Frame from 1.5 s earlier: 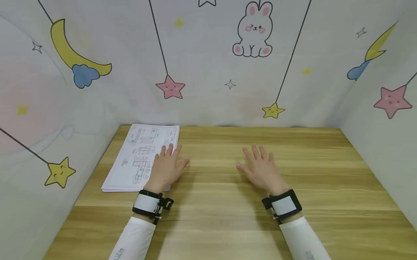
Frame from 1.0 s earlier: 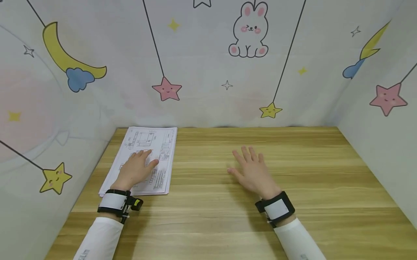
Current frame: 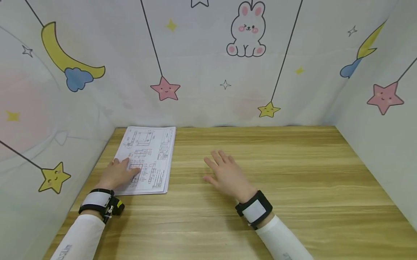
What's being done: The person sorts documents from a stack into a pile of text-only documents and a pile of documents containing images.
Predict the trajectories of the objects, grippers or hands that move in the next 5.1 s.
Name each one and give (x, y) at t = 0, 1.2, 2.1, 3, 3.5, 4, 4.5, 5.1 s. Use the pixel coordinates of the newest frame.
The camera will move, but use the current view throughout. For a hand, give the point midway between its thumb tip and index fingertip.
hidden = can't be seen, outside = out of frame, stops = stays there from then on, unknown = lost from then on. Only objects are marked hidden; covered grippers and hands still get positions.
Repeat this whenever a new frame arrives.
technical drawing sheet: (141, 159) (149, 158) (150, 159) (148, 158) (149, 157) (153, 152) (167, 146) (183, 145)
left hand: (133, 163) (140, 163) (136, 162) (134, 165) (136, 163) (135, 160) (136, 152) (158, 151)
right hand: (201, 168) (181, 177) (164, 180) (168, 162) (169, 169) (176, 165) (192, 159) (208, 157)

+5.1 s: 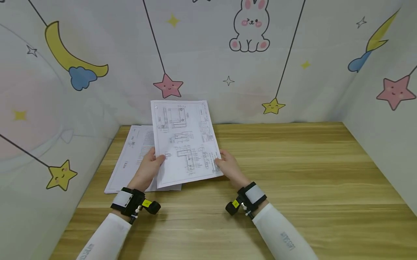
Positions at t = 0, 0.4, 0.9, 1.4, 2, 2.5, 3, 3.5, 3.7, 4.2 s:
technical drawing sheet: (186, 143) (203, 145) (212, 147) (223, 145) (244, 146) (263, 146) (278, 148) (286, 152) (289, 154) (291, 154)
left hand: (162, 149) (178, 152) (189, 156) (200, 157) (218, 155) (232, 158) (251, 166) (260, 173) (262, 175) (266, 172)
right hand: (211, 155) (221, 151) (231, 149) (240, 152) (261, 150) (281, 149) (296, 151) (306, 153) (308, 155) (310, 158)

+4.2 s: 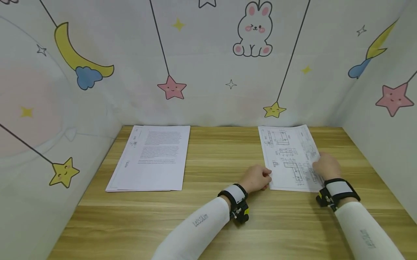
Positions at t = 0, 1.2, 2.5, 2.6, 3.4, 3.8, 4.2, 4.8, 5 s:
left hand: (267, 175) (209, 147) (158, 147) (156, 148) (144, 156) stops
right hand: (311, 161) (269, 148) (207, 157) (205, 157) (189, 165) (177, 175) (171, 183) (171, 184) unknown

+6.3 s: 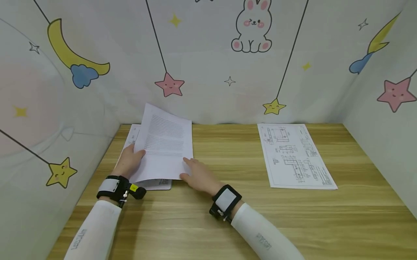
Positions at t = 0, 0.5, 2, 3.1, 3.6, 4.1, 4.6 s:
text-only sheet: (164, 145) (177, 141) (219, 148) (221, 155) stops
left hand: (137, 146) (151, 144) (195, 147) (199, 153) (198, 152) (197, 157) (195, 158)
right hand: (180, 165) (206, 142) (235, 146) (236, 149) (236, 150) (237, 151) (235, 156)

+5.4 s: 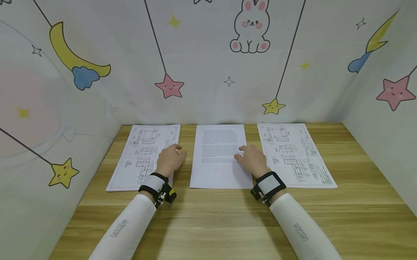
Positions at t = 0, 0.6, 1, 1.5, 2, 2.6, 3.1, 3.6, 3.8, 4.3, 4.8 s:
left hand: (181, 149) (162, 151) (148, 153) (137, 158) (132, 161) (134, 161) (140, 161) (138, 159) (137, 159) (131, 154) (126, 157)
right hand: (233, 152) (226, 150) (217, 150) (209, 153) (205, 156) (199, 160) (188, 165) (169, 176) (165, 181) (165, 185) (166, 185)

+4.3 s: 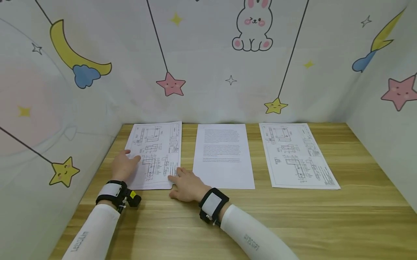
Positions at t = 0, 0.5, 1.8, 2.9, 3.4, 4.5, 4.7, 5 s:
technical drawing sheets: (152, 153) (152, 153) (163, 146) (166, 147) (160, 150) (176, 133) (186, 140) (199, 142)
left hand: (131, 153) (127, 156) (135, 149) (132, 151) (141, 156) (156, 140) (164, 146) (177, 148)
right hand: (166, 184) (166, 185) (181, 156) (185, 157) (183, 154) (208, 132) (211, 132) (214, 140)

